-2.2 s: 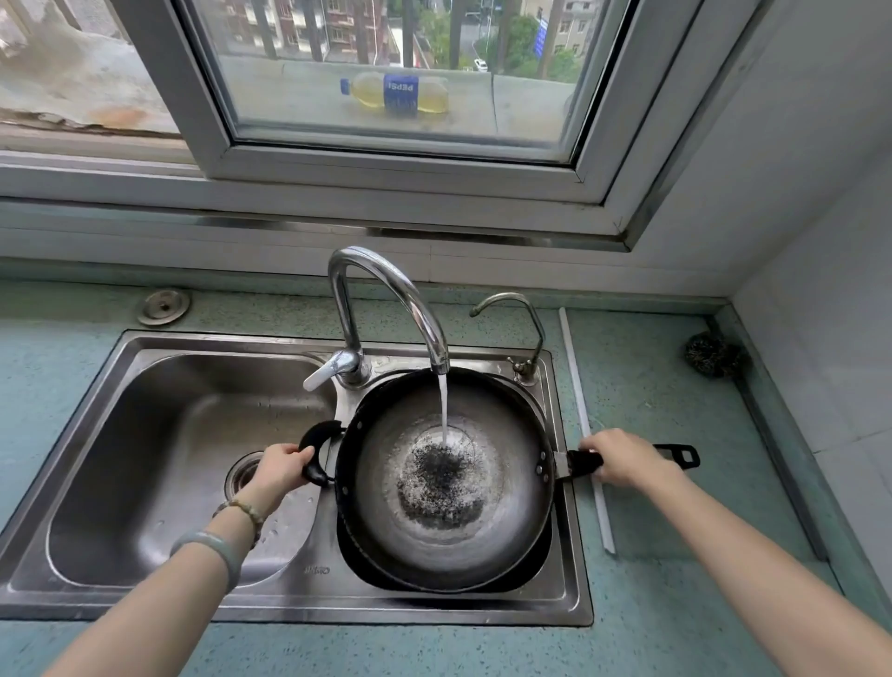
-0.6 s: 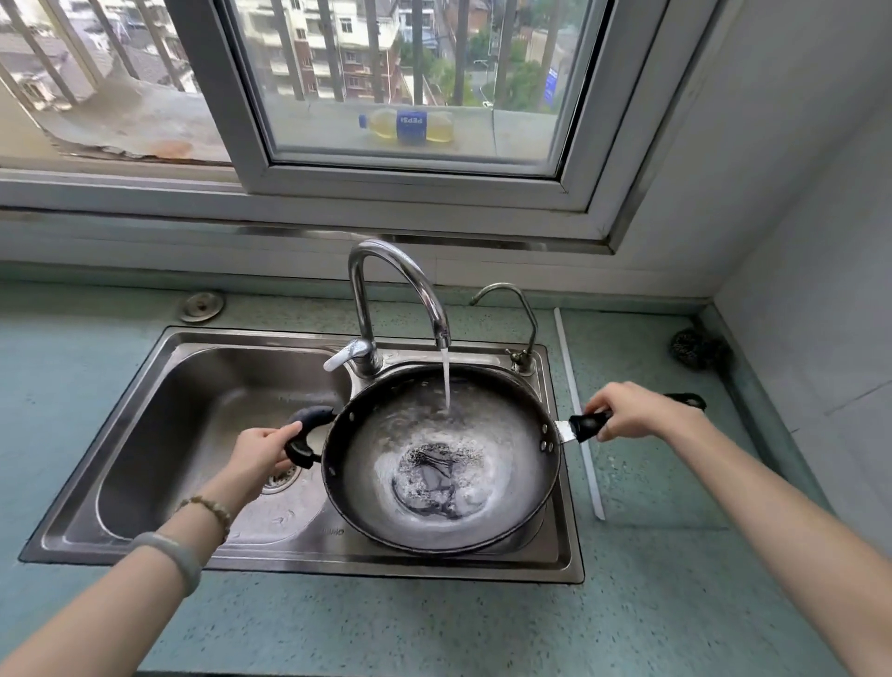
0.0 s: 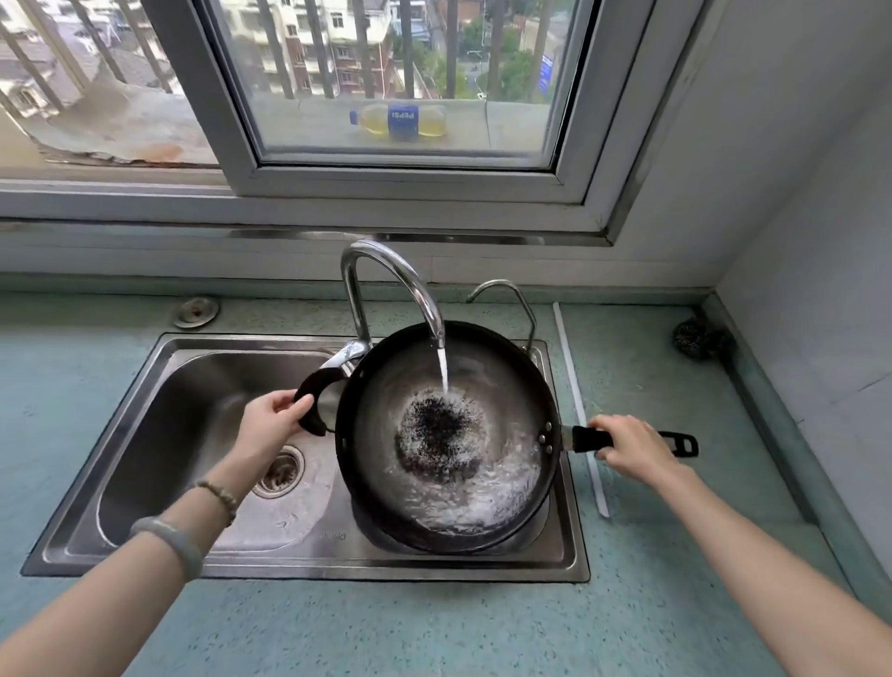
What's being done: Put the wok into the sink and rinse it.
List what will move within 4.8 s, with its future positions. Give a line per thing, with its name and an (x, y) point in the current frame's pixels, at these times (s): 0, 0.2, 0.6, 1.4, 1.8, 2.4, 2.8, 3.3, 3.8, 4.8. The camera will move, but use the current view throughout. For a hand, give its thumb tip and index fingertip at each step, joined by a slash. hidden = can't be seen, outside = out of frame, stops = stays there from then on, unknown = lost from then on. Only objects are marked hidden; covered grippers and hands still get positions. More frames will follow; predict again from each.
black two-handled wok: (447, 437) (445, 451) (440, 460) (471, 449) (483, 443) (559, 432) (560, 438) (460, 445) (395, 445) (315, 402)
left hand: (310, 399)/(312, 398) (312, 391)/(313, 396) (299, 437)/(296, 451) (333, 413)/(337, 422) (352, 424)/(357, 431) (432, 405)/(436, 417) (432, 401)/(432, 414) (323, 426)/(328, 437) (246, 411)/(237, 413) (147, 311)/(123, 324)
right hand: (602, 455)/(589, 431) (596, 473)/(582, 446) (603, 425)/(582, 408) (630, 450)/(611, 421) (657, 404)/(636, 388) (792, 399)/(780, 402) (786, 415)/(777, 411) (633, 417)/(617, 399) (558, 433)/(537, 411) (472, 415)/(457, 400)

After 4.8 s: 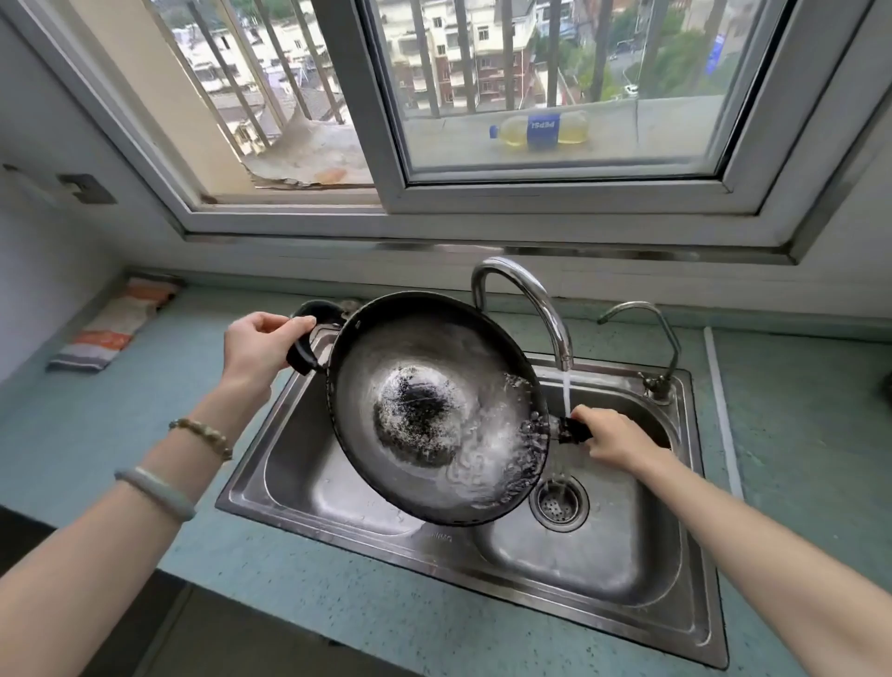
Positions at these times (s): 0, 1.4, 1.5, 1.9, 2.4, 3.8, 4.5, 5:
black two-handled wok: (438, 409) (480, 405) (481, 403) (444, 407) (521, 440) (585, 499) (580, 473) (569, 464)
left hand: (315, 317)/(298, 326) (394, 276)/(358, 285) (379, 283)/(347, 295) (294, 325)/(277, 339) (362, 369)/(367, 389) (450, 459)/(458, 447) (453, 438)/(455, 431) (451, 417)/(442, 442)
right hand: (593, 444)/(577, 425) (601, 454)/(579, 435) (602, 448)/(584, 426) (612, 414)/(590, 401) (716, 437)/(699, 420) (775, 572)/(782, 574) (754, 534)/(747, 511) (739, 513)/(723, 486)

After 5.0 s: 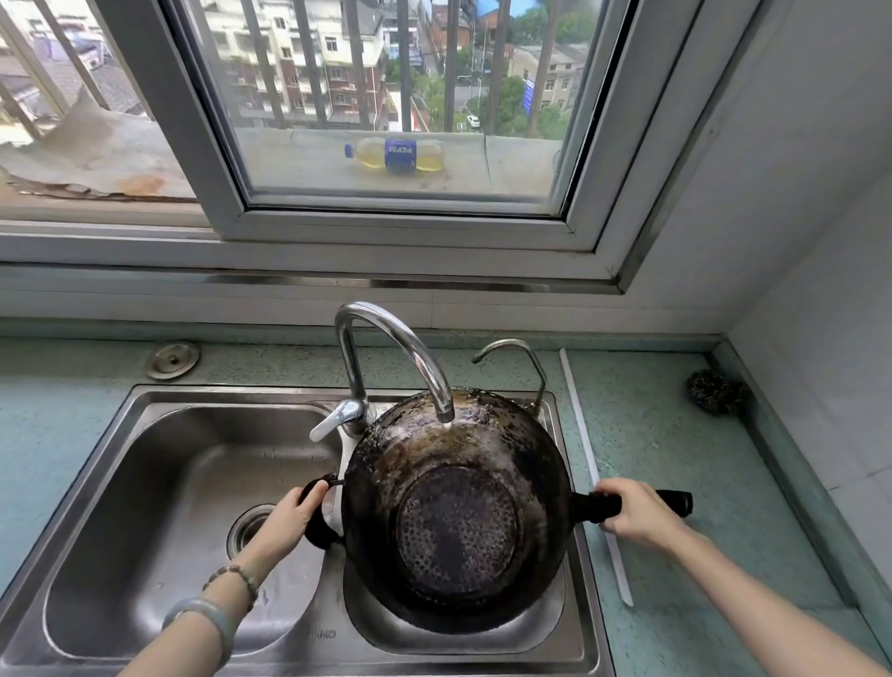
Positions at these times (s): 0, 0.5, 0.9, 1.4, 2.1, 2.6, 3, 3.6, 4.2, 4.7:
black two-handled wok: (457, 511) (451, 510) (455, 516) (445, 507) (445, 499) (448, 499) (452, 503) (457, 494) (444, 487) (448, 500)
left hand: (323, 479)/(314, 509) (321, 478)/(317, 514) (305, 496)/(311, 510) (296, 487)/(305, 495) (294, 485)/(306, 492) (300, 487)/(309, 497) (302, 469)/(303, 493) (305, 481)/(311, 496) (299, 476)/(307, 490) (299, 480)/(304, 506)
right hand: (607, 529)/(594, 508) (597, 527)/(579, 493) (602, 526)/(585, 487) (591, 521)/(578, 481) (590, 516)/(578, 485) (591, 521)/(580, 486) (590, 525)/(578, 492) (599, 504)/(585, 475) (586, 510)/(577, 480) (594, 509)/(580, 480)

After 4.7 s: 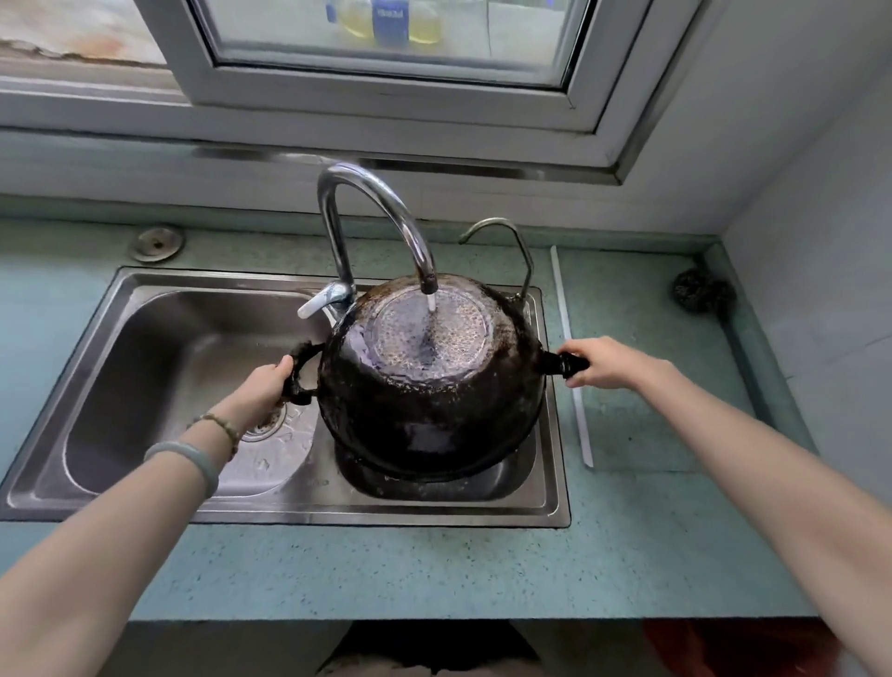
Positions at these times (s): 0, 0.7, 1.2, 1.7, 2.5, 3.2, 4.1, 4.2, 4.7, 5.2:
black two-handled wok: (432, 377) (427, 363) (430, 378) (437, 336) (436, 340) (438, 366) (435, 403) stops
left hand: (291, 356)/(297, 380) (287, 347)/(295, 364) (291, 355)/(297, 380) (305, 364)/(306, 372) (308, 362)/(313, 375) (326, 354)/(320, 364) (300, 388)/(295, 374) (302, 387)/(297, 376) (287, 316)/(280, 313) (315, 309)/(310, 308)
right hand: (567, 386)/(557, 362) (559, 391)/(554, 365) (559, 390)/(555, 365) (560, 376)/(564, 364) (551, 372)/(558, 363) (585, 379)/(571, 373) (562, 413)/(561, 387) (565, 410)/(561, 386) (481, 300)/(478, 288) (434, 251)/(433, 232)

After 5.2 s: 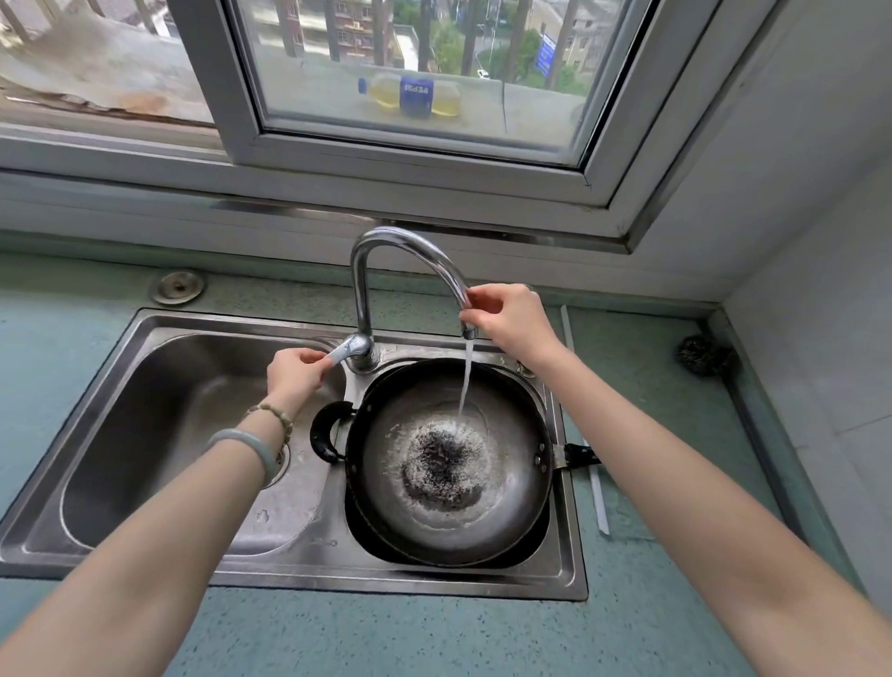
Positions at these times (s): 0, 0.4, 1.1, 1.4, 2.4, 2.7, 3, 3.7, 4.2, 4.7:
black two-handled wok: (449, 462) (449, 462) (449, 462) (449, 462) (451, 462) (466, 454) (469, 447) (456, 467) (467, 448) (449, 460)
chrome gooseneck faucet spout: (408, 241) (408, 239) (411, 217) (411, 217) (421, 216) stops
left hand: (334, 360)/(329, 359) (330, 366)/(326, 365) (328, 366)/(327, 366) (327, 366)/(327, 367) (311, 433)/(318, 444) (312, 444)/(319, 457) (309, 449)/(320, 459) (303, 382)/(302, 400) (291, 422)/(302, 436) (296, 366)/(294, 373)
right hand: (463, 316)/(461, 297) (462, 314)/(459, 298) (486, 258)/(476, 241) (483, 263)/(489, 239) (584, 464)/(580, 438) (609, 419)/(602, 400) (619, 395)/(609, 372) (597, 484)/(588, 450) (622, 426)/(613, 393) (588, 491)/(581, 457)

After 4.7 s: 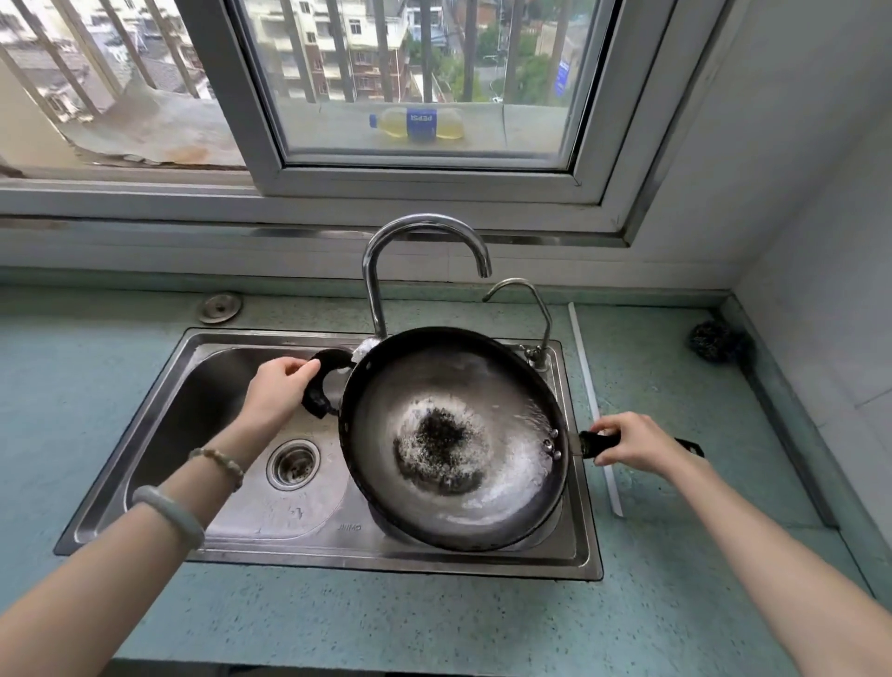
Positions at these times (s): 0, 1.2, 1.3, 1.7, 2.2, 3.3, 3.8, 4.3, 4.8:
black two-handled wok: (454, 438) (465, 360) (466, 356) (465, 333) (457, 327) (459, 332) (464, 330) (459, 356) (457, 362)
left hand: (317, 362)/(317, 369) (323, 406)/(303, 369) (324, 404)/(304, 368) (317, 388)/(286, 362) (305, 385)/(272, 359) (300, 388)/(267, 365) (307, 382)/(273, 361) (309, 410)/(277, 396) (307, 408)/(277, 396)
right hand: (595, 471)/(588, 440) (630, 391)/(626, 370) (630, 391)/(629, 369) (634, 376)/(639, 356) (628, 370)/(632, 357) (618, 384)/(636, 370) (617, 381)/(642, 369) (608, 408)/(630, 395) (603, 416)/(628, 406)

